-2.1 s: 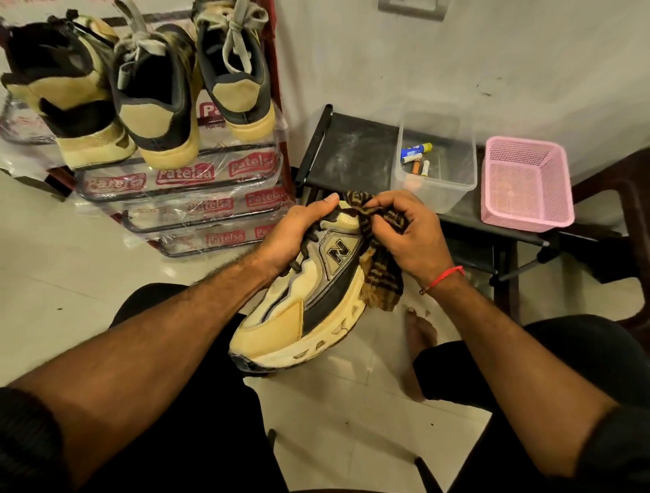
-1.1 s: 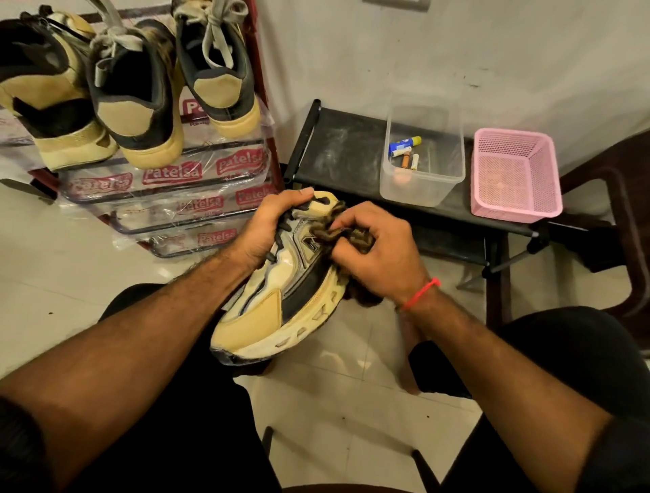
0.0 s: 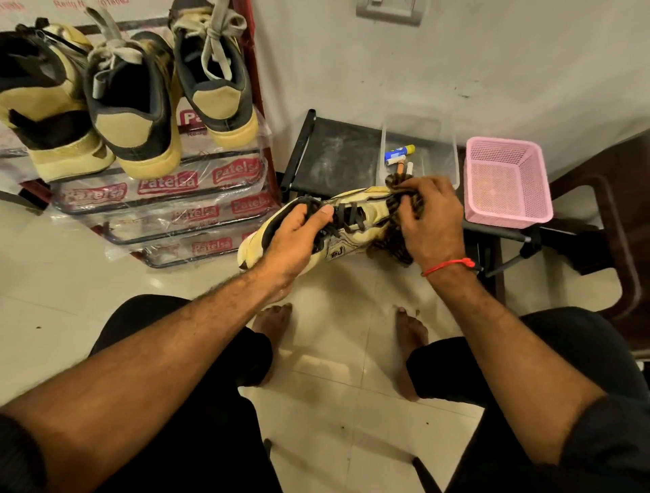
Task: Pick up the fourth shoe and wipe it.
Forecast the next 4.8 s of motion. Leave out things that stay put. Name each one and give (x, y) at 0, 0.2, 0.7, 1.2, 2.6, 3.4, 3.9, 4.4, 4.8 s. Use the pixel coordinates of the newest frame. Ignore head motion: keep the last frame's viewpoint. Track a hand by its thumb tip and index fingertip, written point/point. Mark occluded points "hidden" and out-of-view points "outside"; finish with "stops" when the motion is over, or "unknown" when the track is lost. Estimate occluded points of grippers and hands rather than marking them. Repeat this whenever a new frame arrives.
cream and black N-logo sneaker: (330, 226) (326, 224) (322, 211) (317, 205) (331, 238) (327, 252) (333, 243) (327, 246) (318, 239)
brown striped cloth: (400, 226) (361, 228) (357, 227) (382, 230) (319, 239) (331, 233) (321, 263) (349, 242) (362, 270)
left hand: (332, 207)/(335, 222) (324, 194)/(335, 214) (342, 223)/(344, 234) (335, 216)/(339, 226) (298, 185)/(325, 204) (316, 200)/(334, 218) (310, 198)/(331, 213) (348, 235)/(344, 226) (332, 231)/(319, 211)
right hand: (408, 196)/(405, 186) (367, 214)/(362, 202) (372, 201)/(364, 189) (405, 192)/(396, 181) (325, 240)/(324, 215) (337, 235)/(334, 218) (339, 233)/(334, 211) (359, 220)/(353, 204) (350, 227)/(369, 221)

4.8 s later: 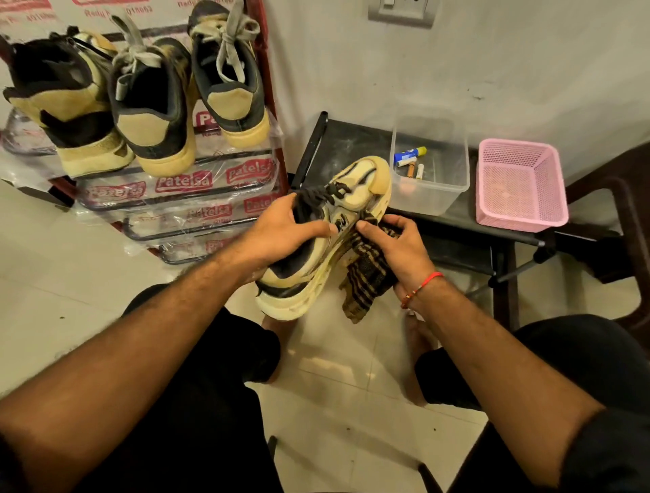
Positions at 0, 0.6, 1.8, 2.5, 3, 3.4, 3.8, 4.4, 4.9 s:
cream and black N-logo sneaker: (325, 237) (351, 184) (338, 220) (319, 242) (316, 241) (304, 250) (311, 251) (319, 249) (320, 246)
brown striped cloth: (368, 269) (363, 259) (335, 226) (310, 279) (311, 298) (322, 288) (334, 276) (335, 258) (302, 291)
left hand: (338, 229)/(327, 210) (377, 229)/(331, 180) (319, 188)/(327, 210) (294, 192)/(309, 218) (292, 188)/(302, 216) (275, 194)/(276, 215) (281, 191)/(280, 212) (294, 191)/(319, 221) (289, 197)/(323, 230)
right hand: (357, 226)/(376, 221) (363, 204)/(349, 206) (351, 248)/(345, 202) (321, 270)/(307, 251) (309, 305)/(296, 288) (319, 280)/(309, 264) (325, 270)/(314, 252) (331, 257)/(322, 236) (309, 292)/(289, 274)

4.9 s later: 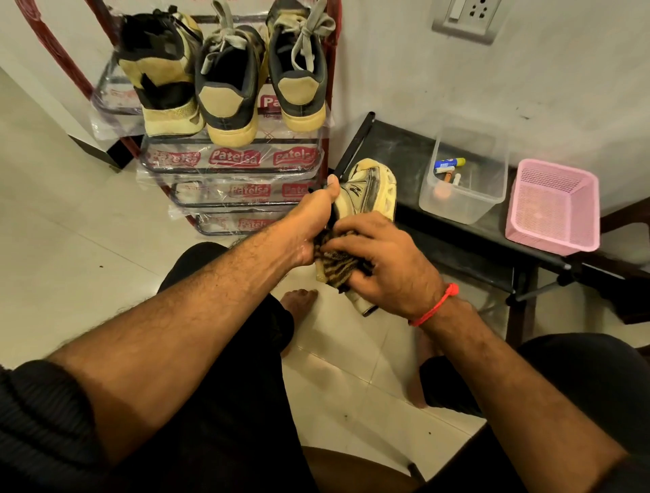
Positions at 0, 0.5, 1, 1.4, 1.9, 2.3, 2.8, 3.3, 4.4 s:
cream and black N-logo sneaker: (357, 229) (369, 225) (369, 227) (370, 224) (376, 216) (371, 227) (370, 239) (373, 238) (390, 242)
brown striped cloth: (339, 262) (341, 270) (371, 232) (396, 222) (411, 223) (399, 223) (414, 204) (398, 202) (477, 177)
left hand: (338, 179)/(363, 215) (353, 172)/(370, 212) (357, 163)/(370, 192) (366, 180)/(372, 202) (367, 179)/(373, 202) (363, 186)/(368, 210) (370, 191)/(377, 212) (377, 200)/(370, 223) (395, 218)/(370, 235)
right hand: (345, 264)/(331, 245) (347, 269)/(330, 252) (390, 216)/(380, 198) (413, 204)/(405, 184) (415, 208)/(410, 187) (405, 218)/(401, 195) (419, 216)/(419, 158) (398, 218)/(397, 181) (480, 188)/(477, 163)

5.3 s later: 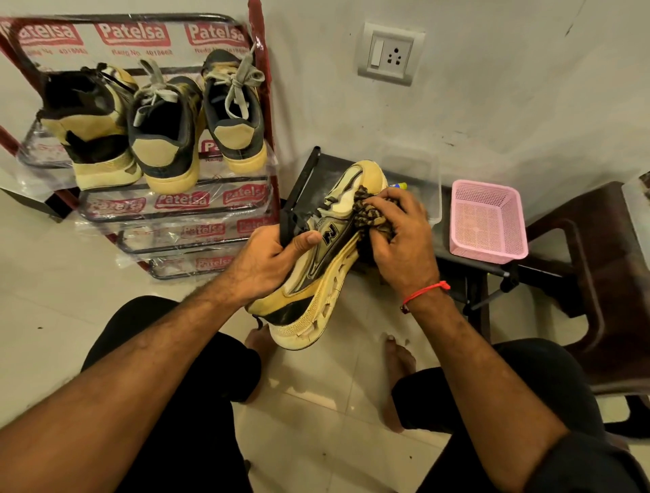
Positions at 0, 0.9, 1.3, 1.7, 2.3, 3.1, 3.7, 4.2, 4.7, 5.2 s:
cream and black N-logo sneaker: (320, 256) (306, 283) (290, 252) (330, 268) (342, 270) (339, 267) (301, 281) (313, 276) (314, 258) (302, 230)
brown striped cloth: (372, 219) (334, 239) (276, 300) (363, 229) (360, 240) (371, 253) (329, 254) (357, 247) (321, 263) (323, 301)
left hand: (315, 235)/(302, 257) (307, 231)/(307, 253) (262, 200)/(285, 228) (318, 222)/(336, 236) (335, 266)/(339, 247) (332, 269)/(338, 239) (313, 234)/(327, 242) (317, 234)/(320, 244) (301, 218)/(316, 232) (265, 203)/(292, 212)
right hand: (374, 223)/(367, 202) (331, 246)/(324, 224) (280, 305)/(266, 282) (362, 233)/(356, 215) (354, 247)/(339, 235) (369, 256)/(356, 249) (336, 257)/(329, 233) (356, 246)/(346, 221) (324, 257)/(324, 233) (319, 294)/(318, 280)

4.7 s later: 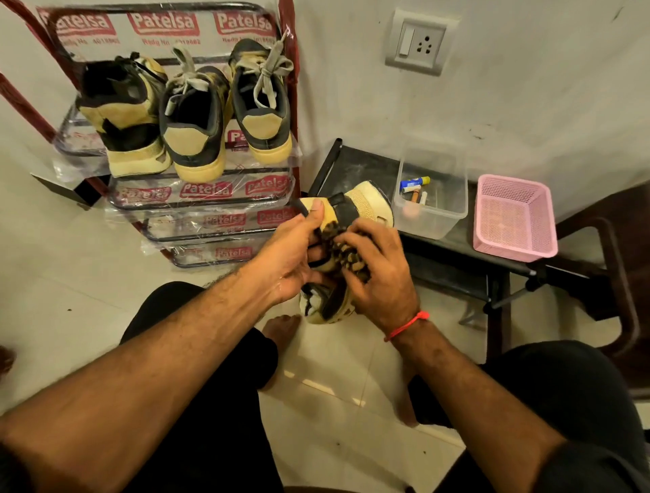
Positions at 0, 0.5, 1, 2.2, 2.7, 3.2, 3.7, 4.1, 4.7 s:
cream and black N-logo sneaker: (340, 249) (328, 221) (313, 224) (330, 263) (334, 258) (337, 258) (316, 253) (294, 230) (329, 217)
brown striped cloth: (347, 254) (346, 292) (344, 283) (354, 241) (340, 176) (372, 232) (359, 269) (382, 320) (387, 246)
left hand: (329, 208)/(341, 223) (293, 192)/(318, 203) (338, 211)/(322, 209) (325, 203)/(320, 189) (317, 193)/(316, 203) (319, 194)/(320, 203) (285, 194)/(292, 204) (244, 202)/(250, 205) (285, 240)/(302, 236)
right hand: (351, 248)/(351, 224) (342, 286)/(341, 272) (354, 265)/(349, 245) (350, 224)/(342, 194) (337, 181)/(331, 158) (369, 225)/(363, 201) (360, 270)/(350, 246) (377, 285)/(360, 269) (390, 231)/(412, 197)

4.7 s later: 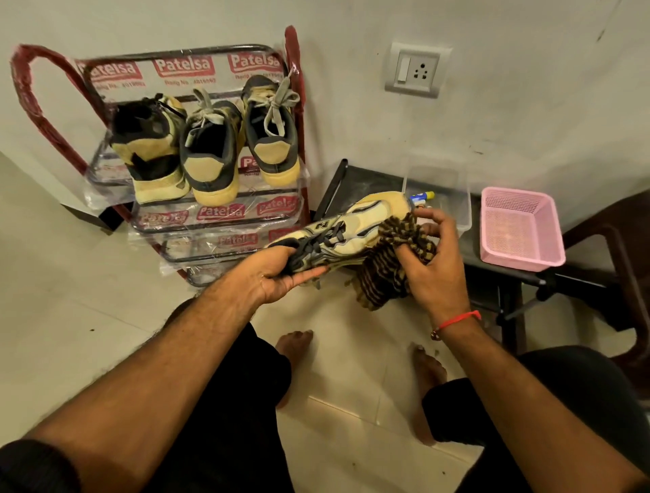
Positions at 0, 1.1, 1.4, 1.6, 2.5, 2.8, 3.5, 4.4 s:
cream and black N-logo sneaker: (335, 234) (356, 248) (309, 230) (246, 196) (58, 134) (69, 154) (66, 154) (79, 148)
brown striped cloth: (391, 259) (420, 255) (345, 280) (285, 268) (134, 220) (153, 226) (160, 209) (167, 210)
left hand: (295, 257)/(311, 252) (341, 241)/(325, 238) (298, 212)/(279, 218) (252, 209)/(226, 206) (80, 130)/(75, 117) (87, 118)/(86, 125) (83, 156)/(65, 147) (106, 160)/(65, 151)
right hand: (393, 245)/(413, 212) (424, 226)/(440, 218) (328, 243)/(345, 224) (252, 234)/(270, 205) (98, 195)/(98, 155) (118, 200)/(127, 164) (138, 184)/(149, 137) (144, 182)/(152, 136)

